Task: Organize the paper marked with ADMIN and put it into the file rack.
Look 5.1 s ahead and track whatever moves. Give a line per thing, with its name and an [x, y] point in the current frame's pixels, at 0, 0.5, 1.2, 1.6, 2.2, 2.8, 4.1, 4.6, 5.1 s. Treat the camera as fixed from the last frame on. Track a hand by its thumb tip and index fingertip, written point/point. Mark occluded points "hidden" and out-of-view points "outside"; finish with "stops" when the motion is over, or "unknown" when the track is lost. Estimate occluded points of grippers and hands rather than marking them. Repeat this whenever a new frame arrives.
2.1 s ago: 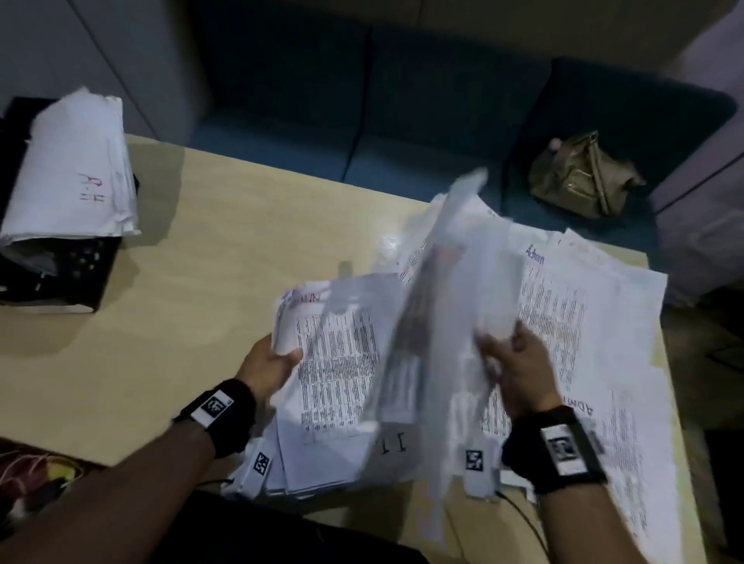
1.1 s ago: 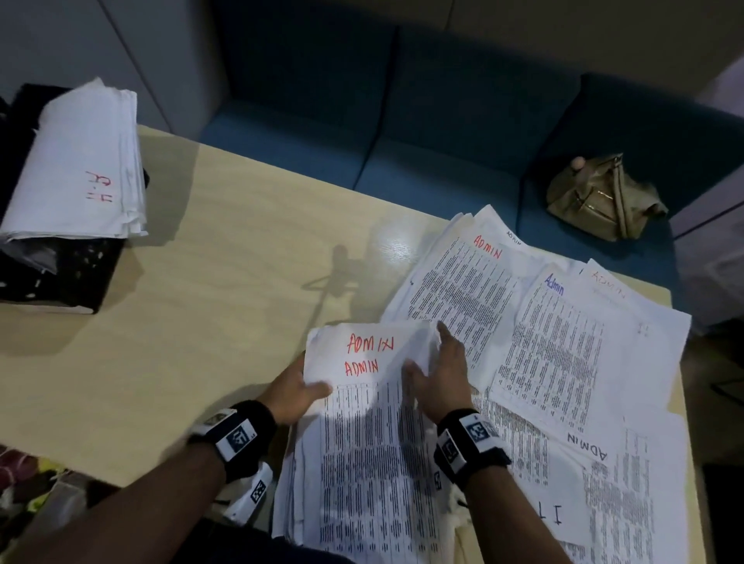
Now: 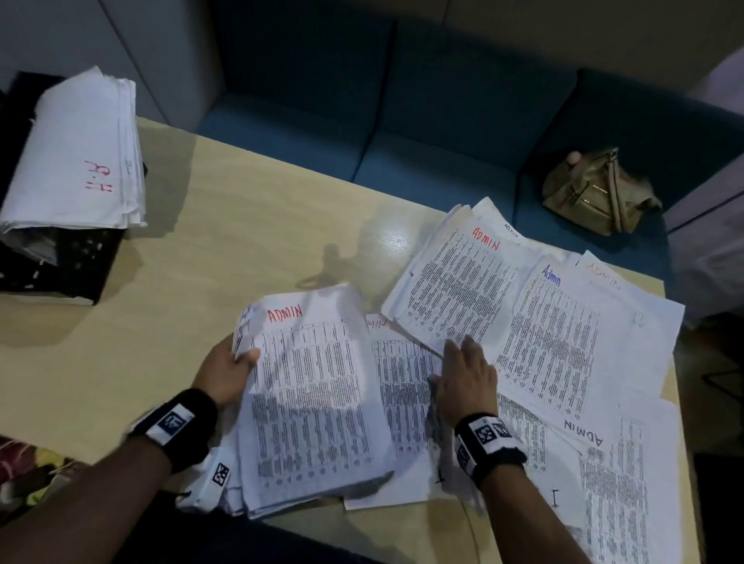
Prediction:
thick stack of ADMIN papers: [312, 401] [304, 403] [306, 401] [320, 408] [327, 413] [333, 416] [325, 422] [339, 413] [341, 424]
sheets with red ADMIN heading: [459, 285] [456, 286] [464, 295] [341, 380] [337, 399] [339, 416] hidden hidden hidden
sheet marked ADMIN and I.T: [407, 407] [407, 407] [407, 407] [407, 407] [407, 407] [416, 396] [368, 380] [343, 408] [345, 420]
left hand: [257, 351]/[258, 337] [250, 349]/[251, 336] [256, 343]/[253, 336] [277, 335]/[272, 329] [309, 360]/[304, 315] [295, 357]/[298, 336] [290, 354]/[295, 334] [310, 345]/[305, 312] [327, 337]/[332, 317]
right hand: [432, 374]/[449, 342] [468, 342]/[501, 337] [521, 327]/[523, 312] [400, 401]/[401, 384] [365, 327]/[386, 290] [416, 307]/[418, 302] [430, 296]/[431, 288] [413, 337]/[412, 327] [372, 331]/[389, 324]

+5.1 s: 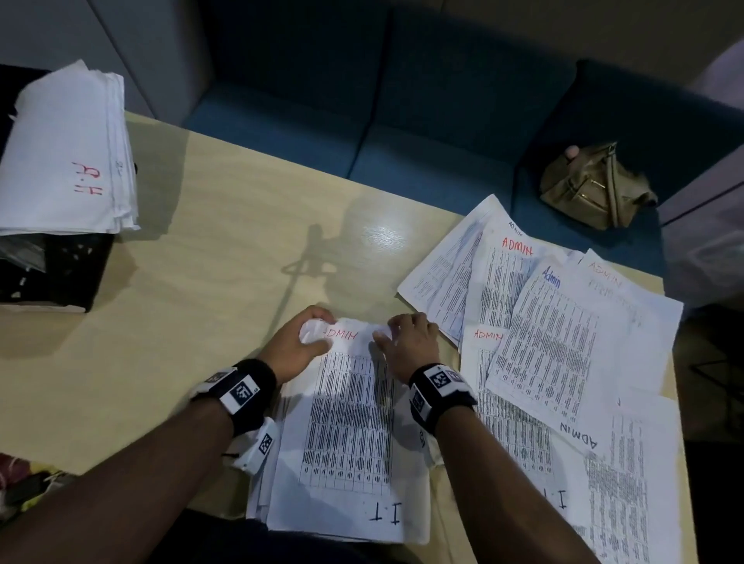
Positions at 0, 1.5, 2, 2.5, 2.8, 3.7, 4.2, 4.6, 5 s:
thick stack of ADMIN papers: [346, 430] [350, 417] [353, 438] [350, 436] [350, 435] [388, 425] [396, 429] stops
sheets with blue Admin heading: [556, 349] [437, 367] [368, 424] [359, 434] [360, 433] [405, 433] [414, 437] stops
bunch of sheets marked ADMIN and I.T: [523, 442] [523, 442] [523, 442] [523, 442] [523, 442] [587, 468] [589, 473] [570, 463] [620, 424]
left hand: [330, 343]/[336, 323] [325, 331]/[323, 332] [331, 366]/[323, 329] [343, 356]/[354, 313] [350, 348]/[362, 324] [371, 355]/[370, 347] [378, 362]/[375, 345] [378, 363]/[374, 348] [377, 358]/[373, 342]
right hand: [375, 334]/[391, 327] [493, 382]/[494, 364] [447, 329]/[477, 305] [405, 340]/[402, 335] [395, 337]/[395, 331] [637, 446]/[640, 461] [637, 461]/[661, 465] [602, 443]/[624, 443] [678, 390]/[668, 385]

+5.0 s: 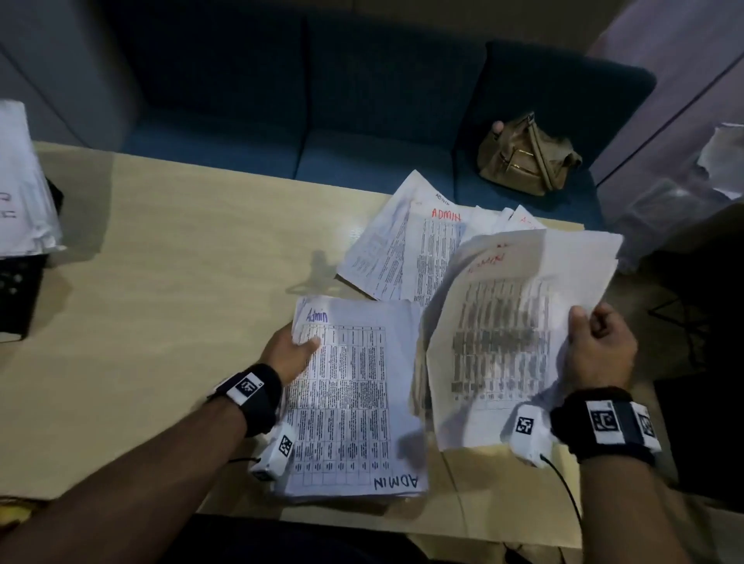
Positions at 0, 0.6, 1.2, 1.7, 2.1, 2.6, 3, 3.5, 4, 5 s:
thick stack of ADMIN papers: [352, 398] [354, 398] [347, 400] [335, 403] [334, 405] [336, 405] [333, 405] [343, 409] [345, 406] [336, 401]
bunch of sheets marked ADMIN and I.T: [511, 337] [358, 382] [345, 370] [332, 377] [332, 380] [340, 381] [335, 389] hidden hidden hidden
bunch of sheets with faint ADMIN heading: [511, 221] [511, 221] [511, 221] [511, 221] [520, 267] [480, 266] [466, 254] [340, 350] [329, 361] [298, 314]
fanned sheets with red ADMIN heading: [409, 242] [409, 242] [409, 242] [409, 242] [409, 242] [409, 242] [409, 242] [409, 242] [409, 242] [422, 254]
left hand: [319, 335]/[316, 323] [324, 331]/[299, 289] [310, 313]/[307, 307] [319, 307]/[300, 286] [313, 323]/[303, 309] [318, 323]/[312, 313] [309, 321]/[309, 315] [314, 328]/[297, 296] [331, 337]/[319, 292] [315, 354]/[292, 294]
right hand: [579, 308]/[573, 307] [429, 362]/[434, 328] [385, 336]/[391, 305] [389, 359]/[388, 349] [532, 326]/[578, 332] [516, 319]/[530, 319] [513, 310]/[516, 302] [394, 386]/[410, 362] [382, 318]/[391, 300] [446, 297]/[473, 300]

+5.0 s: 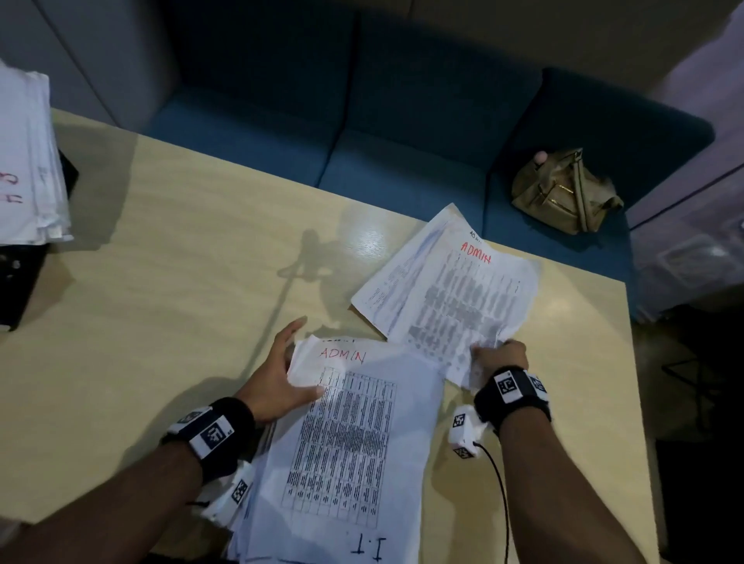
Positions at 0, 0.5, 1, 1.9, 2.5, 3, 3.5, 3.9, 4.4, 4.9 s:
thick stack of ADMIN papers: [341, 451] [289, 417] [256, 401] [293, 397] [305, 406] [309, 405] [317, 427] [311, 441] [324, 428] [348, 326]
bunch of sheets with faint ADMIN heading: [345, 448] [288, 410] [249, 391] hidden hidden hidden hidden hidden hidden hidden
fanned sheets with red ADMIN heading: [453, 297] [407, 268] [384, 278] [199, 393] hidden hidden hidden hidden hidden hidden
left hand: [325, 394]/[309, 322] [252, 366]/[243, 356] [206, 355]/[199, 346] [237, 313]/[231, 305] [277, 316]/[262, 276] [272, 295]/[268, 297] [289, 310]/[290, 316] [299, 331]/[291, 325] [296, 341]/[290, 332] [254, 291]/[267, 263]
right hand: [469, 343]/[498, 349] [437, 299]/[472, 328] [438, 303]/[468, 295] [341, 378]/[353, 355] [387, 352]/[397, 335] [358, 352]/[385, 322] [360, 320]/[365, 310] [385, 326]/[380, 325] [386, 352]/[388, 351] [419, 306]/[430, 292]

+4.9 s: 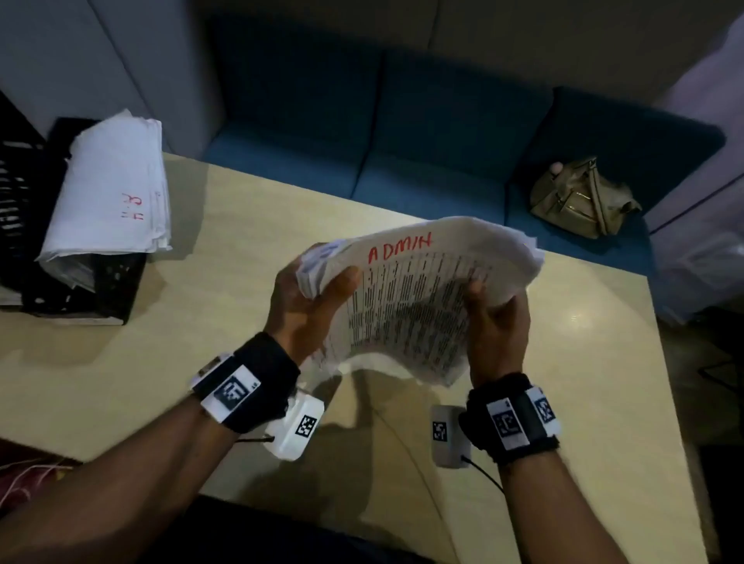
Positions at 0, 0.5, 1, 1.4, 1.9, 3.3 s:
thick stack of ADMIN papers: [416, 297] [401, 316] [332, 285] [21, 217] outside outside
left hand: [355, 265]/[358, 248] [353, 313]/[370, 320] [267, 308]/[268, 291] outside outside outside
right hand: [470, 282]/[476, 273] [421, 325]/[430, 314] [359, 290]/[373, 278] [144, 224]/[143, 224] outside outside

